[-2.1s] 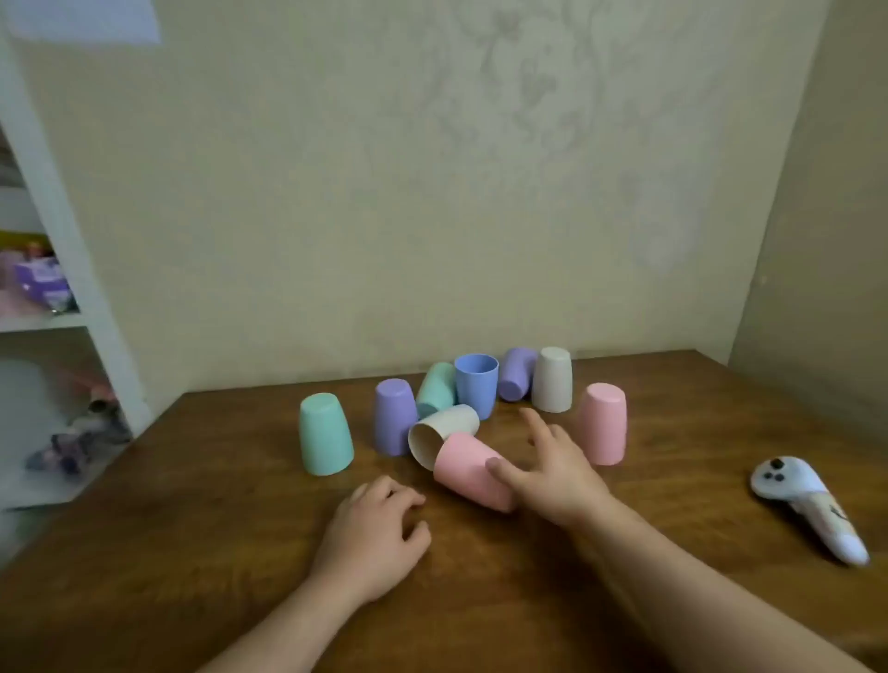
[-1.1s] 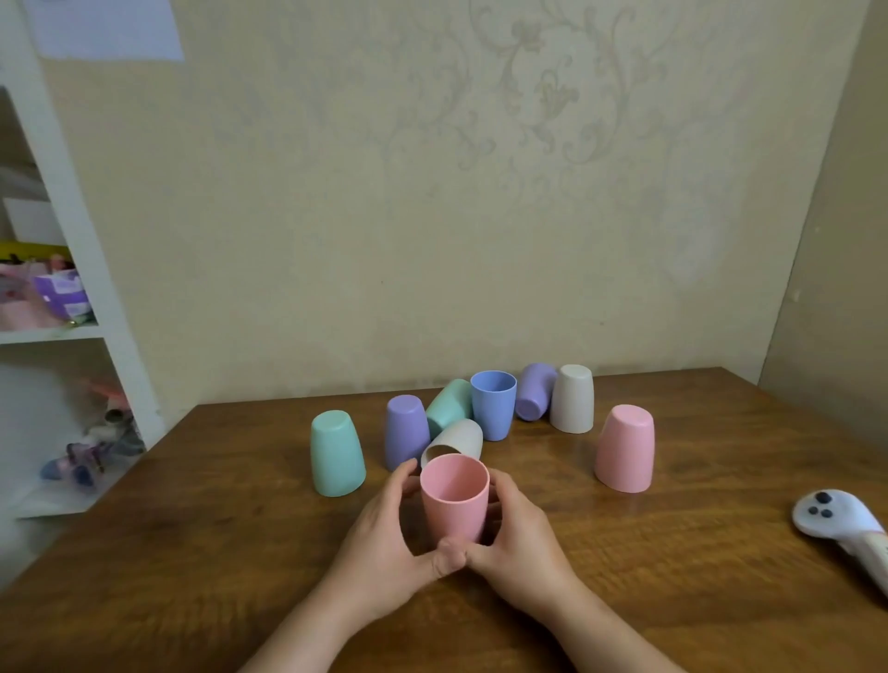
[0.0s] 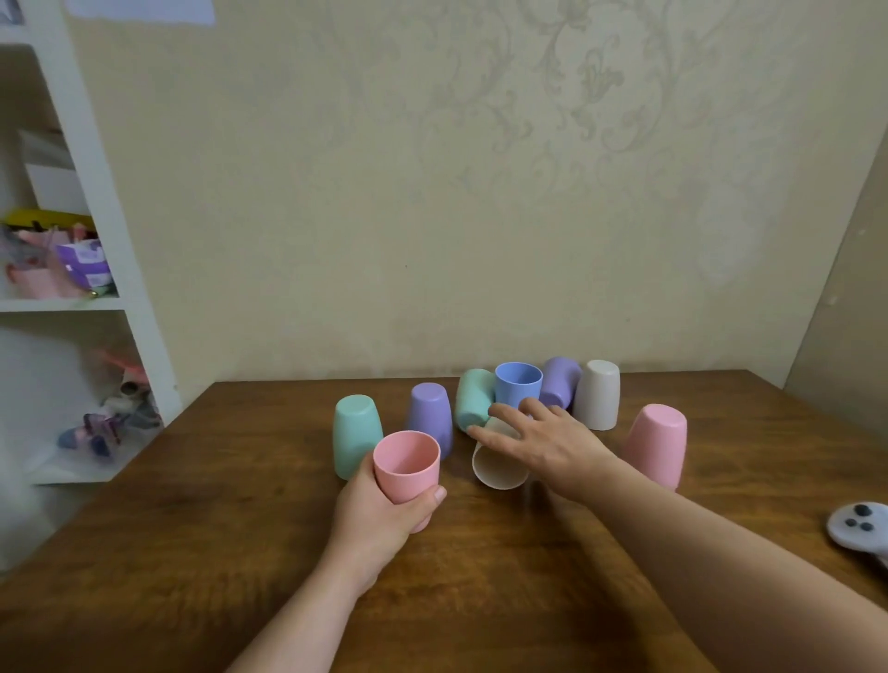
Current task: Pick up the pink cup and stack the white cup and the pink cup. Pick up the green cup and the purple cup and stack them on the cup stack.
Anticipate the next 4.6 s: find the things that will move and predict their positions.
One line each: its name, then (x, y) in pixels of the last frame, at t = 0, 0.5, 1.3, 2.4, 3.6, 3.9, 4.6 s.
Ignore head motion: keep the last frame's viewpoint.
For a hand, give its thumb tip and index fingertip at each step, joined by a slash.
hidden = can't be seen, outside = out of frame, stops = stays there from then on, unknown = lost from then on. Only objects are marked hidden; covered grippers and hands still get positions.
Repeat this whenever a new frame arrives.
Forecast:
pink plastic cup: (407, 468) (417, 471) (422, 478) (512, 479) (507, 479) (504, 479) (515, 466)
white plastic cup: (501, 458) (534, 448) (425, 414) (524, 432) (508, 448) (507, 445) (524, 433)
pink plastic cup: (656, 444) (656, 444) (656, 444) (654, 464) (505, 385) (511, 395) (514, 390)
left hand: (441, 470)/(401, 440) (456, 499)/(412, 447) (459, 497)/(424, 454) (552, 504)/(494, 456) (549, 499)/(508, 461) (552, 499)/(510, 461) (428, 485)/(461, 466)
right hand: (543, 454)/(479, 422) (518, 460)/(536, 419) (406, 437)/(429, 391) (674, 481)/(627, 419) (485, 420)/(514, 370) (490, 427)/(511, 395) (488, 484)/(514, 446)

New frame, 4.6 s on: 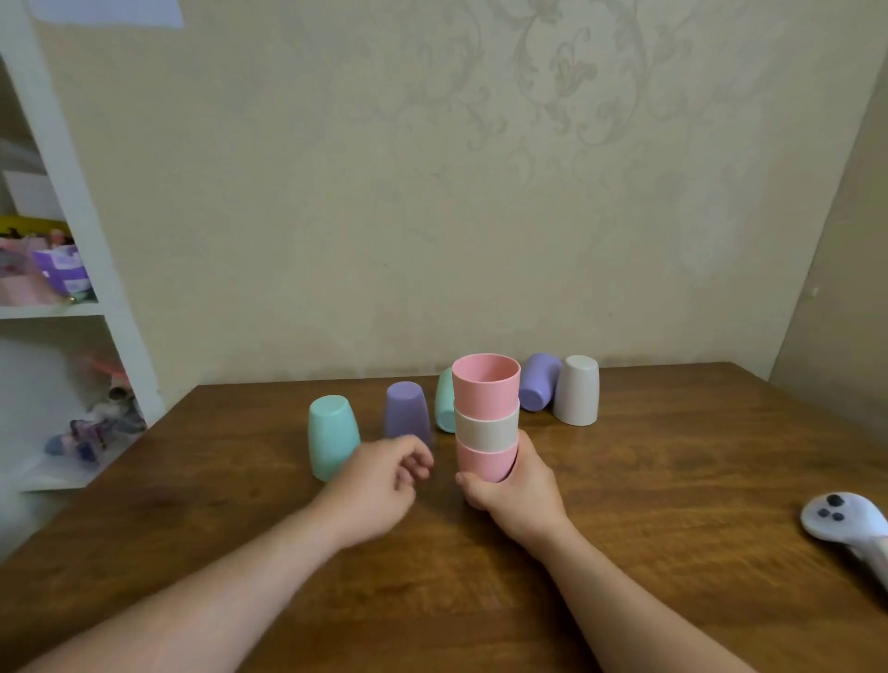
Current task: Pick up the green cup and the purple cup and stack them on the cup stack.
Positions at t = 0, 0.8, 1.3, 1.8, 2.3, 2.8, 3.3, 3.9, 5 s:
pink plastic cup: (487, 463) (486, 462) (487, 464) (486, 464) (486, 463) (449, 468) (413, 473) (346, 465) (439, 463)
white plastic cup: (487, 430) (486, 431) (486, 433) (486, 434) (491, 435) (447, 441) (411, 444) (344, 437) (439, 435)
pink plastic cup: (486, 387) (486, 387) (485, 388) (491, 397) (488, 397) (445, 407) (408, 412) (338, 405) (436, 403)
green plastic cup: (333, 434) (344, 418) (345, 391) (480, 327) (482, 353) (438, 362) (404, 365) (337, 362) (438, 359)
purple plastic cup: (407, 413) (407, 413) (407, 413) (407, 413) (407, 413) (407, 413) (383, 415) (362, 417) (451, 236)
left hand: (399, 484)/(432, 464) (355, 453)/(322, 411) (379, 408)/(336, 381) (509, 365)/(463, 288) (516, 422)/(438, 321) (478, 494)/(446, 438) (441, 492)/(407, 434) (377, 477)/(334, 428) (474, 481)/(436, 437)
right hand: (459, 481)/(486, 444) (456, 477)/(490, 434) (456, 482)/(489, 442) (456, 481)/(489, 440) (454, 477)/(486, 436) (456, 506)/(457, 444) (477, 451)/(466, 427) (377, 420)/(404, 395) (437, 261)/(498, 198)

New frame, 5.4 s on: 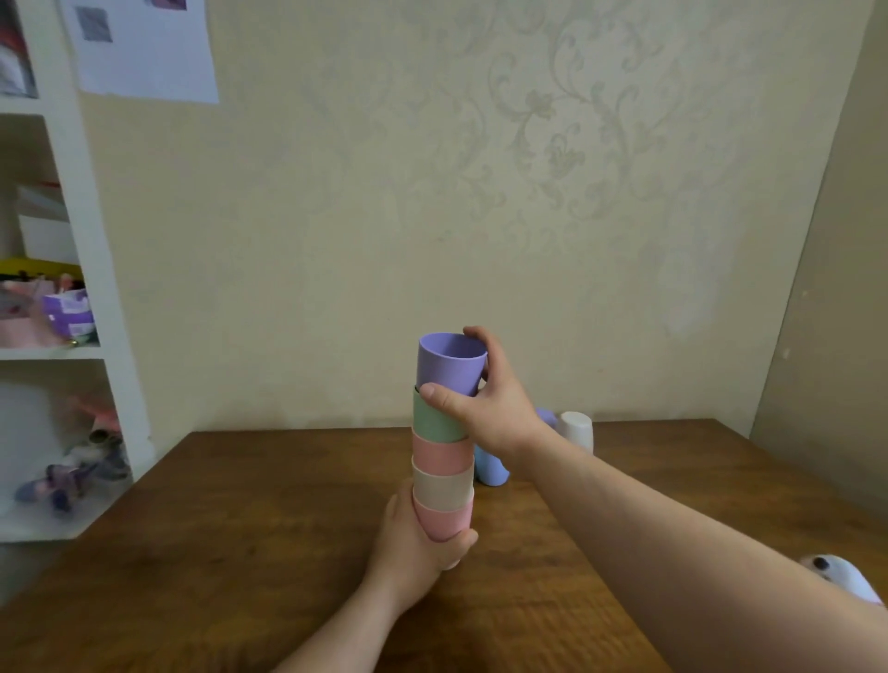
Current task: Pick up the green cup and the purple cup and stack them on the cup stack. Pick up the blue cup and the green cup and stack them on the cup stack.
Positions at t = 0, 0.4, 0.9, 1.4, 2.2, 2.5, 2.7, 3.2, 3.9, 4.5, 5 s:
pink plastic cup: (444, 522) (438, 513) (417, 502) (418, 501) (419, 525) (421, 527) (421, 525) (422, 527) (468, 519) (469, 509) (471, 535)
white plastic cup: (443, 490) (438, 482) (415, 472) (417, 471) (433, 487) (434, 489) (435, 486) (434, 490) (474, 471) (472, 469) (474, 485)
pink plastic cup: (443, 455) (437, 450) (414, 441) (416, 439) (420, 443) (418, 444) (416, 446) (417, 446) (474, 439) (471, 437) (472, 450)
green plastic cup: (438, 419) (430, 418) (413, 406) (415, 405) (419, 410) (416, 410) (415, 411) (413, 413) (473, 405) (469, 402) (471, 415)
purple plastic cup: (451, 365) (431, 362) (408, 357) (407, 361) (423, 373) (414, 369) (410, 366) (397, 383) (477, 374) (501, 370) (517, 385)
blue plastic cup: (491, 468) (491, 468) (491, 468) (493, 462) (496, 505) (508, 425) (481, 277) (411, 333) (475, 327) (473, 325) (478, 332)
green plastic cup: (454, 451) (454, 451) (454, 451) (454, 451) (454, 451) (454, 451) (454, 451) (454, 451) (454, 451) (418, 451) (387, 440)
left hand: (472, 537)/(441, 487) (469, 527)/(439, 479) (448, 514)/(402, 460) (449, 512)/(405, 465) (463, 455)/(421, 417) (449, 460)/(423, 433) (454, 453)/(422, 426) (453, 455)/(426, 435) (430, 509)/(438, 480) (417, 489)/(409, 416) (394, 451)/(358, 402)
right hand: (423, 394)/(459, 334) (424, 395)/(447, 333) (489, 425)/(513, 362) (478, 460)/(508, 429) (467, 513)/(496, 471) (487, 407)/(518, 391) (471, 251)/(502, 252) (386, 341)/(412, 317) (443, 492)/(466, 453) (445, 488)/(477, 448) (446, 502)/(478, 473)

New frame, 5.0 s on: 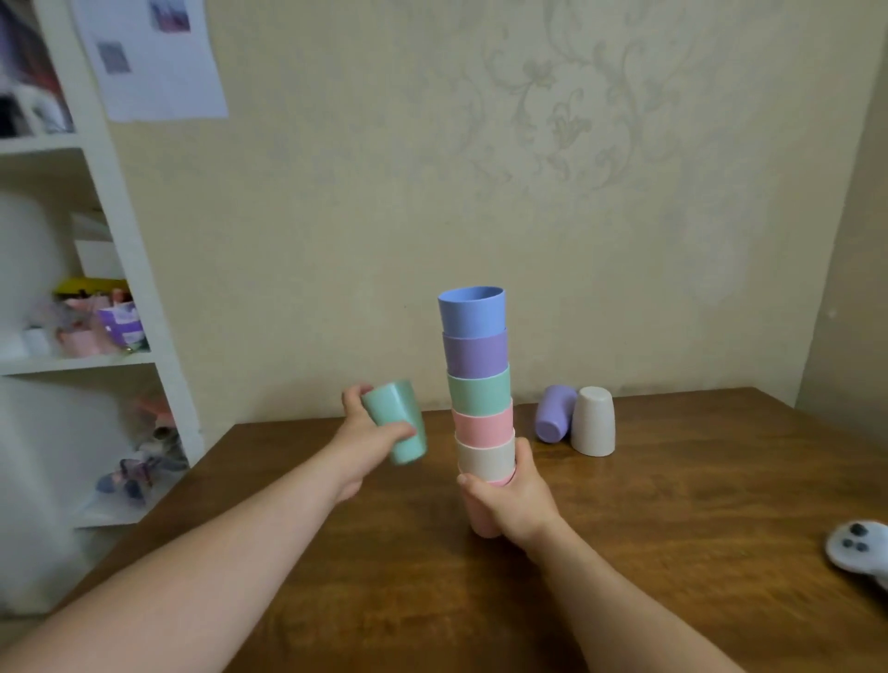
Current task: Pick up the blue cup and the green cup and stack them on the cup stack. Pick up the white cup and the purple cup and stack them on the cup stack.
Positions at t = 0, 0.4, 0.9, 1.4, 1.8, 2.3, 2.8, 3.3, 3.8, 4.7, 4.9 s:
pink plastic cup: (484, 508) (484, 518) (483, 520) (483, 516) (493, 491) (483, 477) (484, 480) (480, 493) (478, 506) (483, 500) (487, 488)
white plastic cup: (486, 461) (486, 469) (486, 472) (491, 467) (486, 454) (479, 429) (479, 433) (476, 441) (475, 452) (479, 448) (479, 438)
pink plastic cup: (483, 427) (482, 436) (482, 438) (489, 431) (481, 430) (474, 408) (475, 413) (473, 419) (472, 431) (475, 426) (476, 419)
green plastic cup: (397, 420) (399, 206) (470, 263) (465, 265) (466, 260) (452, 271) (451, 272) (442, 275) (423, 268) (433, 274) (449, 276)
white plastic cup: (594, 420) (594, 420) (594, 420) (594, 420) (594, 420) (594, 420) (588, 441) (575, 485) (459, 151) (454, 235) (464, 235)
left hand: (409, 432)/(373, 388) (419, 208)/(366, 182) (489, 292)/(453, 240) (505, 428)/(479, 376) (510, 479)/(485, 433) (510, 437)/(468, 400) (508, 442)/(469, 405) (509, 454)/(469, 412) (511, 466)/(465, 421) (513, 454)/(461, 410) (511, 439)/(463, 406)
right hand: (459, 477)/(490, 449) (456, 486)/(489, 453) (455, 488)/(490, 452) (457, 491)/(488, 457) (468, 493)/(493, 467) (581, 407)/(569, 377) (585, 446)/(601, 410) (546, 494)/(575, 460) (441, 140)/(492, 116) (441, 252)/(469, 241) (520, 278)/(541, 279)

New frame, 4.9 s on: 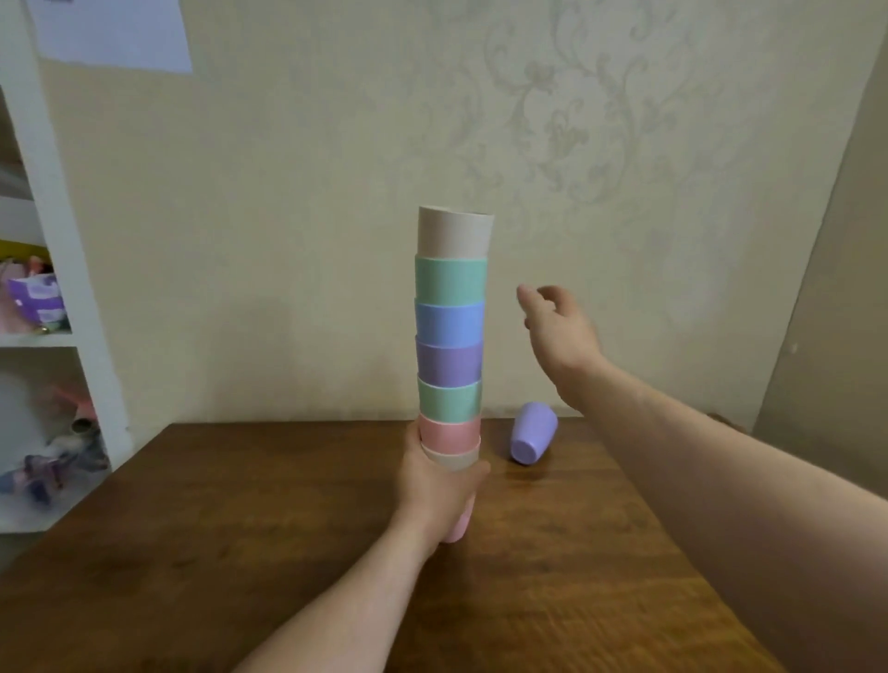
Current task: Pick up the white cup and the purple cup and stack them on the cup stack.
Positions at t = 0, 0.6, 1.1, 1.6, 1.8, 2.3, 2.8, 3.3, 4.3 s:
pink plastic cup: (458, 516) (458, 481) (450, 501) (443, 543) (443, 546) (443, 545) (442, 547) (444, 526) (444, 444)
white plastic cup: (452, 459) (456, 433) (447, 447) (441, 481) (440, 483) (440, 482) (440, 483) (446, 484) (444, 419)
pink plastic cup: (450, 437) (454, 411) (445, 424) (438, 454) (438, 457) (437, 456) (437, 456) (447, 449) (444, 392)
green plastic cup: (450, 404) (454, 381) (445, 393) (438, 419) (438, 421) (438, 420) (437, 420) (447, 415) (444, 363)
purple plastic cup: (450, 365) (453, 344) (444, 356) (436, 379) (438, 382) (436, 381) (435, 380) (445, 377) (442, 332)
blue plastic cup: (450, 325) (453, 306) (444, 317) (436, 337) (437, 340) (433, 341) (432, 340) (443, 337) (439, 297)
green plastic cup: (451, 280) (455, 265) (444, 275) (437, 292) (438, 292) (428, 295) (427, 296) (442, 292) (438, 261)
white plastic cup: (455, 233) (457, 225) (448, 229) (440, 237) (441, 238) (414, 245) (417, 244) (442, 240) (438, 224)
purple plastic cup: (533, 433) (523, 433) (523, 453) (547, 145) (455, 130) (417, 168) (427, 171) (445, 189) (439, 177)
left hand: (488, 463)/(436, 422) (485, 441)/(443, 401) (481, 460)/(440, 415) (479, 497)/(431, 438) (479, 499)/(425, 439) (478, 498)/(429, 443) (477, 500)/(426, 442) (483, 554)/(445, 486) (453, 477)/(433, 438)
right hand: (514, 288)/(532, 290) (511, 415)/(545, 403) (503, 479)/(545, 428) (515, 144)/(586, 123) (421, 134)/(487, 75) (401, 212)/(437, 140) (407, 213)/(444, 145) (422, 517)/(445, 459) (423, 455)/(443, 418)

